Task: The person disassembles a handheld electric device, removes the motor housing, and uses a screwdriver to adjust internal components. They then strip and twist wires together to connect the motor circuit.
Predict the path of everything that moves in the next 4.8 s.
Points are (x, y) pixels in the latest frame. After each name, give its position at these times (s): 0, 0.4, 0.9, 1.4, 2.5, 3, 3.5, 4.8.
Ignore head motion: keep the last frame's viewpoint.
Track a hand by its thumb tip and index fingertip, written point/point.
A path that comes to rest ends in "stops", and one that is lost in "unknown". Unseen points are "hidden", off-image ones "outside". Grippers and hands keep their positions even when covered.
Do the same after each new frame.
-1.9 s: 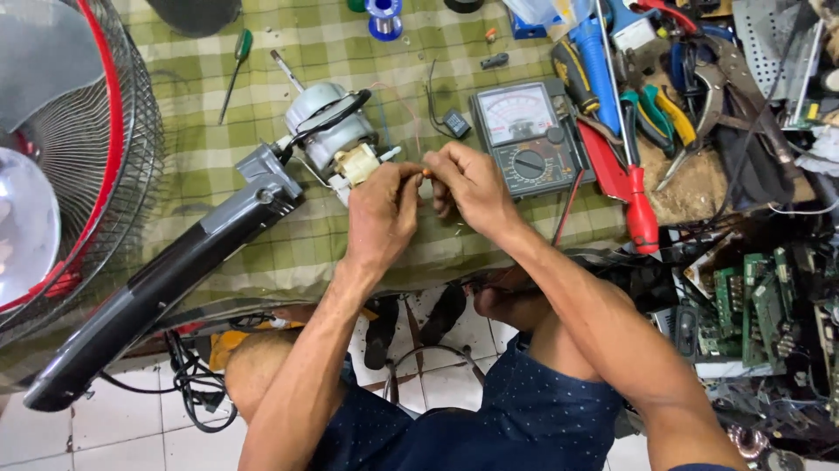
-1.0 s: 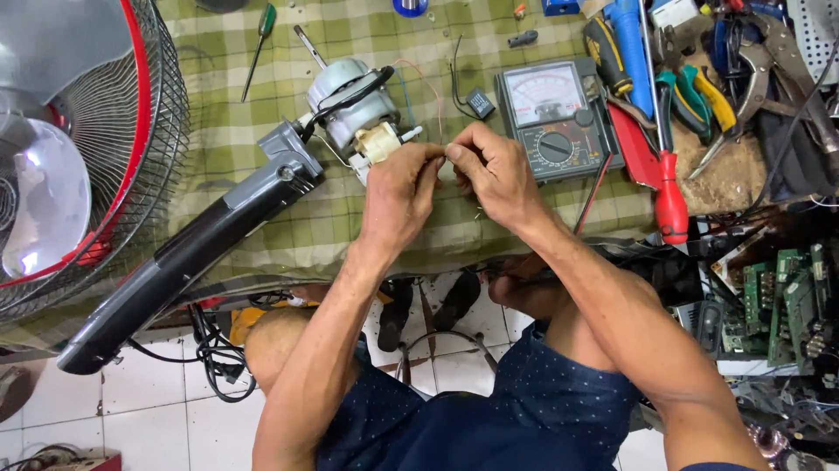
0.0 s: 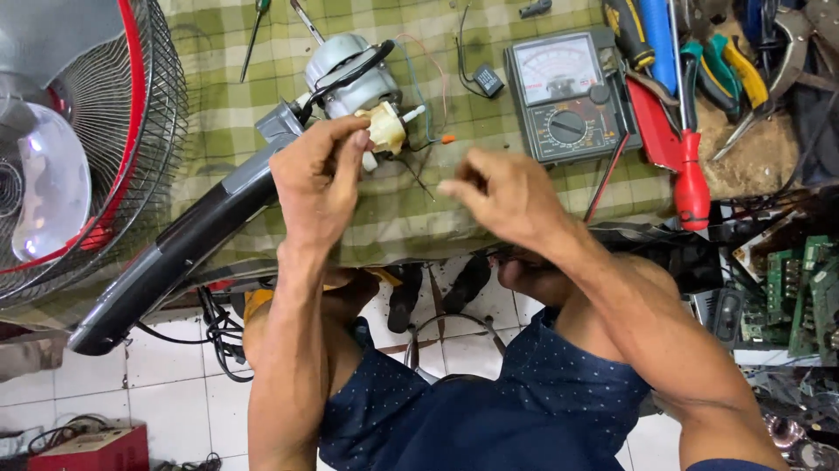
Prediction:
orange wire nut: (448, 137) (448, 137) (448, 137) (443, 138) (451, 121) (418, 121) (419, 126) (403, 128)
thin motor lead wires: (437, 111) (433, 156) (441, 161) (440, 148) (440, 103) (433, 112) (429, 114) (426, 117)
left hand: (363, 131)/(371, 123) (409, 175)/(419, 162) (431, 171)/(440, 172) (430, 165)/(437, 157) (439, 147)/(456, 131) (440, 150)/(447, 129) (440, 149)/(445, 138) (438, 146)/(437, 131)
right hand: (446, 190)/(460, 183) (449, 175)/(455, 184) (457, 164)/(457, 187) (441, 126)/(456, 134) (456, 148)/(455, 143) (453, 143)/(450, 143) (447, 140)/(449, 149) (451, 151)/(461, 135)

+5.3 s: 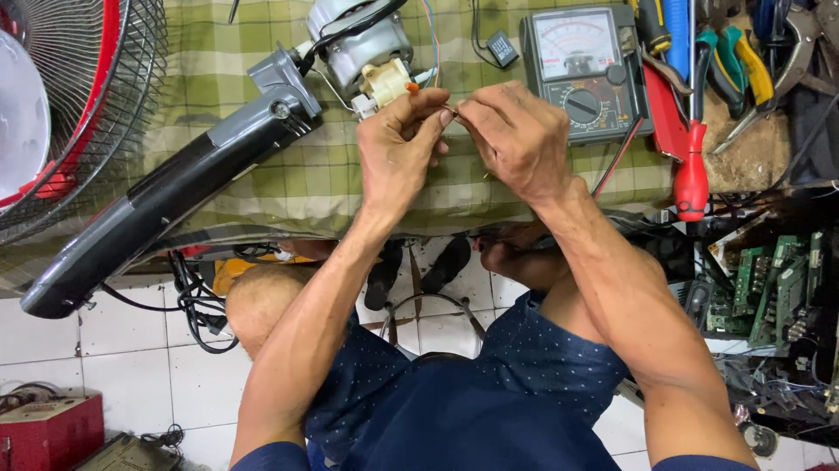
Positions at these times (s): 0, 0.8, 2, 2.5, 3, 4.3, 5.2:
left hand: (447, 114)/(446, 96) (445, 121)/(441, 92) (445, 123)/(434, 96) (443, 124)/(431, 100) (446, 122)/(430, 97) (445, 123)/(429, 101) (447, 133)/(457, 105)
right hand: (456, 106)/(463, 105) (460, 122)/(471, 129) (453, 120)/(461, 114) (472, 114)/(471, 118) (451, 124)/(460, 113) (462, 117)/(466, 123) (459, 122)/(467, 128)

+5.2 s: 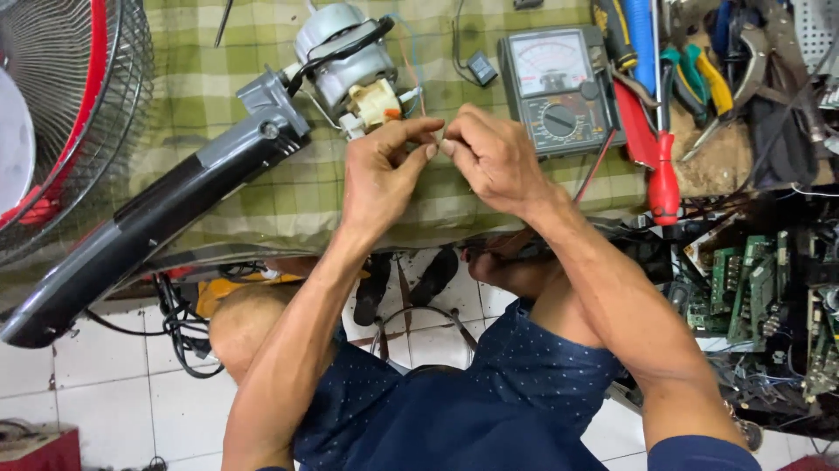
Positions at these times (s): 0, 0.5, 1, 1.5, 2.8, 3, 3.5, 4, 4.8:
right hand: (442, 140)/(450, 145) (448, 137)/(450, 152) outside outside (449, 125)/(447, 129) (451, 129)/(451, 132) (452, 122)/(454, 142) (445, 130)/(448, 132) (449, 127)/(454, 143)

